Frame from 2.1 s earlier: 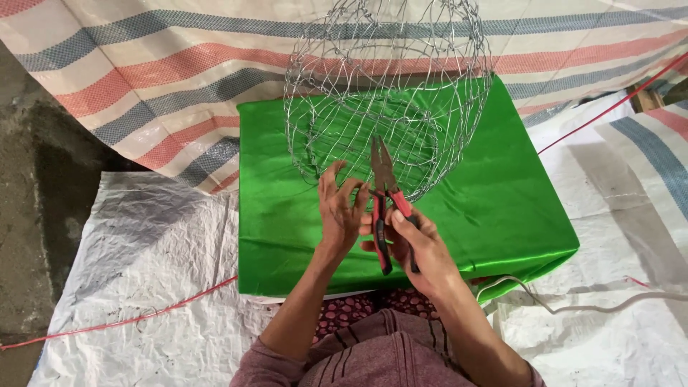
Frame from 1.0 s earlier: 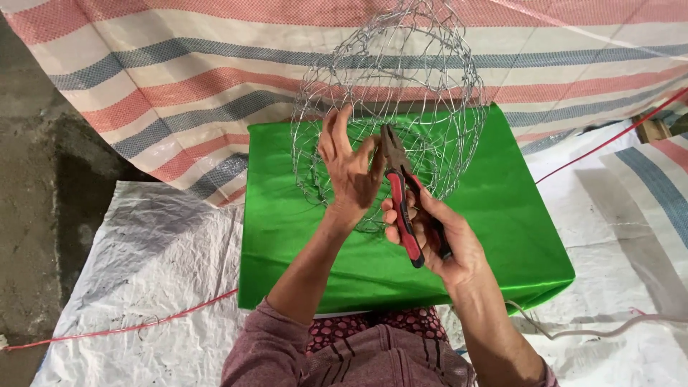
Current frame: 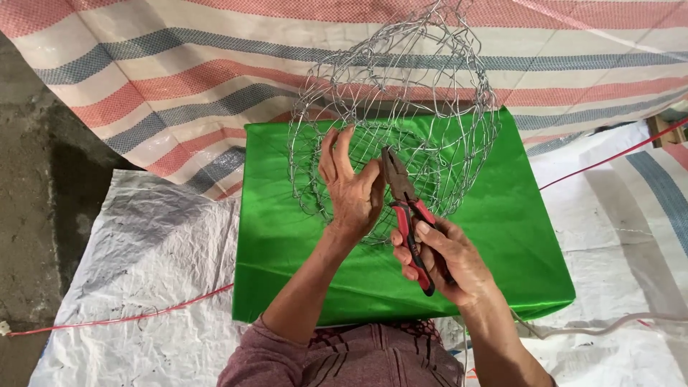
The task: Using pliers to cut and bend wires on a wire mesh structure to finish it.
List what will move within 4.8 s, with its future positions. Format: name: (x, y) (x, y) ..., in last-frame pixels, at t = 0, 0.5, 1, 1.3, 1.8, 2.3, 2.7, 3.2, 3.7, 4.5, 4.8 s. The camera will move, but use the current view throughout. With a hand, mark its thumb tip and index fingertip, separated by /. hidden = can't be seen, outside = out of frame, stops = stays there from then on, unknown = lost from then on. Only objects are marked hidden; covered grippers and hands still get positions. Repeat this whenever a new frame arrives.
red and black pliers: (406, 206) (418, 199) (417, 178) (419, 167) (424, 163) (408, 171) (392, 185) (361, 181) (392, 178) (392, 173) (389, 173)
wire mesh basket: (393, 127) (392, 125) (399, 128) (400, 127) (398, 128) (397, 127) (410, 122) (410, 122) (425, 124) stops
left hand: (388, 162)/(383, 166) (382, 159)/(381, 160) (383, 154)/(381, 151) (397, 123)/(390, 123) (386, 127)/(384, 137) (390, 126)/(388, 138) (387, 210)/(395, 187) (376, 201)/(381, 184) (390, 194)/(408, 192) (388, 185)/(407, 188) (385, 185)/(398, 191)
right hand: (421, 225)/(412, 230) (442, 213)/(424, 228) (441, 190)/(423, 201) (452, 180)/(429, 188) (457, 171)/(435, 183) (437, 185)/(412, 194) (380, 216)/(384, 196) (500, 151)/(574, 130) (492, 96)/(493, 73) (485, 101)/(491, 77) (476, 104)/(492, 76)

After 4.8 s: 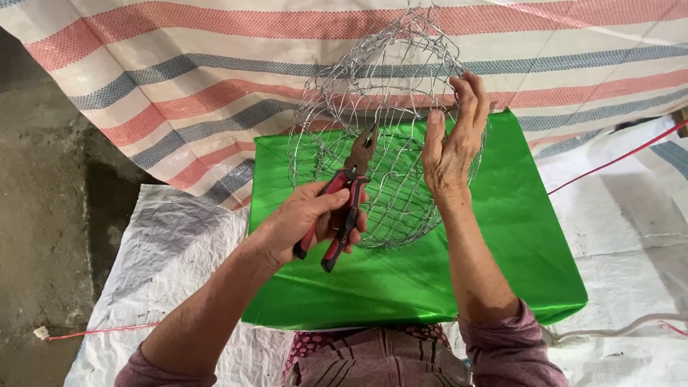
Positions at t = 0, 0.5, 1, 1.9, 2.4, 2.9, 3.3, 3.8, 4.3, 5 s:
left hand: (346, 192)/(360, 198) (328, 184)/(345, 189) (334, 188)/(348, 187) (328, 181)/(350, 178) (330, 184)/(357, 176) (335, 185)/(363, 181) (334, 184)/(361, 180) (334, 176)/(359, 184) (330, 171)/(352, 180) (326, 172)/(354, 174)

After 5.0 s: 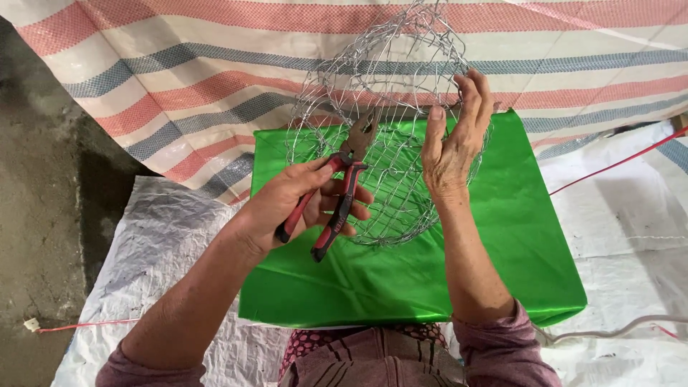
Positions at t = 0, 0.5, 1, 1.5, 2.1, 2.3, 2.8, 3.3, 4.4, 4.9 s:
red and black pliers: (347, 164) (347, 156) (342, 169) (364, 181) (369, 172) (366, 173) (371, 172) (372, 170) (373, 165) (374, 164)
left hand: (328, 166)/(357, 169) (330, 156)/(352, 162) (324, 168)/(355, 169) (345, 180)/(375, 188) (352, 170)/(381, 179) (349, 171)/(380, 173) (352, 171)/(383, 176) (357, 174)/(383, 176) (358, 165)/(383, 170) (360, 164)/(382, 167)

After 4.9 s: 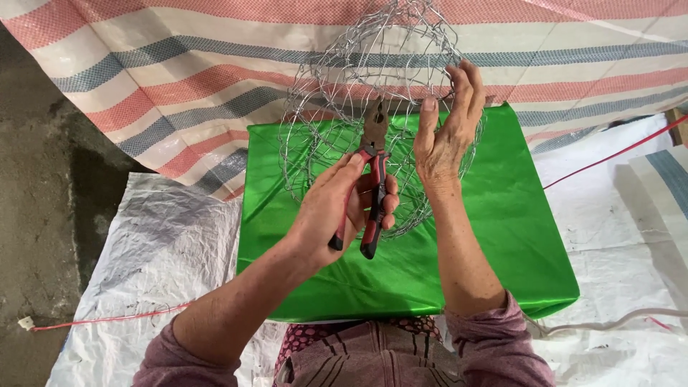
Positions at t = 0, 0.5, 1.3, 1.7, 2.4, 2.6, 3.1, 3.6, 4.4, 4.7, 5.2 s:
red and black pliers: (371, 157) (370, 163) (368, 181) (371, 181) (375, 177) (377, 177) (379, 172) (377, 170) (372, 167) (372, 169) (369, 171)
wire mesh basket: (381, 116) (380, 117) (341, 112) stops
left hand: (358, 156)/(379, 160) (368, 176)/(387, 170) (366, 190)/(384, 176) (358, 185)/(404, 174) (375, 182)/(405, 178) (379, 180)/(408, 178) (384, 175)/(406, 191) (379, 178)/(408, 179) (366, 154)/(392, 194) (358, 175)/(405, 181) (358, 174)/(415, 175)
right hand: (430, 95)/(446, 67) (426, 100)/(454, 66) (393, 226)/(390, 251) (400, 222)/(397, 247) (400, 215)/(399, 241) (404, 212)/(398, 231) (411, 216)/(407, 231) (413, 205)/(389, 214) (422, 177)/(367, 192) (406, 184)/(366, 208) (377, 224)/(355, 192)

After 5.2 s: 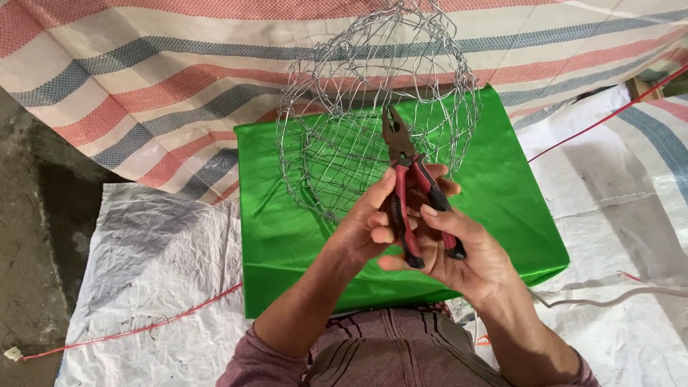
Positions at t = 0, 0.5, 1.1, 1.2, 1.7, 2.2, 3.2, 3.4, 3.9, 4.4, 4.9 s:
red and black pliers: (406, 168) (407, 169) (406, 170) (407, 170) (405, 164) (406, 159) (405, 163) (405, 163) (406, 182) stops
left hand: (394, 171)/(443, 167) (389, 172)/(440, 172) (394, 168)/(438, 169) (392, 169)/(436, 169) (392, 147)/(446, 159) (387, 153)/(437, 165) (388, 148)/(431, 159) (390, 155)/(435, 162) (392, 171)/(439, 176) (385, 165)/(434, 174) (389, 170)/(432, 178)
right hand: (429, 216)/(398, 188) (428, 193)/(414, 203) (423, 195)/(406, 205) (421, 199)/(404, 207) (441, 186)/(397, 188) (439, 184)/(393, 182) (419, 187)/(395, 193) (428, 185)/(394, 197) (434, 202)/(398, 205) (431, 194)/(412, 209) (424, 201)/(404, 214)

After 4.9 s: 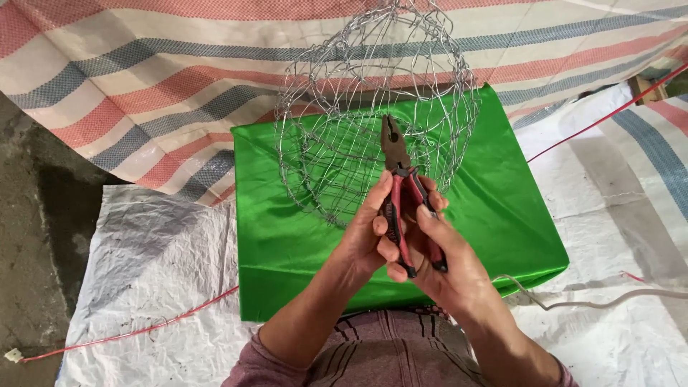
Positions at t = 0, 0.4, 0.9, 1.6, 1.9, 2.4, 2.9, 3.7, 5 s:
red and black pliers: (403, 178) (404, 166) (405, 163) (406, 161) (405, 162) (406, 162) (399, 195) (398, 182) (390, 164)
wire mesh basket: (377, 113) (377, 113) (377, 113) (377, 113) (377, 113) (377, 113) (377, 113) (377, 113) (392, 112)
left hand: (388, 171)/(431, 179) (387, 161)/(437, 171) (394, 181)/(433, 163) (383, 155)/(437, 163) (386, 157)/(432, 164) (391, 154)/(435, 165) (408, 198)/(423, 219) (404, 193)/(422, 201) (392, 172)/(414, 176)
right hand: (423, 202)/(403, 215) (434, 189)/(393, 196) (423, 189)/(397, 200) (430, 185)/(400, 195) (412, 190)/(399, 200) (426, 179)/(396, 207) (406, 221)/(406, 246) (474, 113)/(488, 87) (436, 108)/(462, 75)

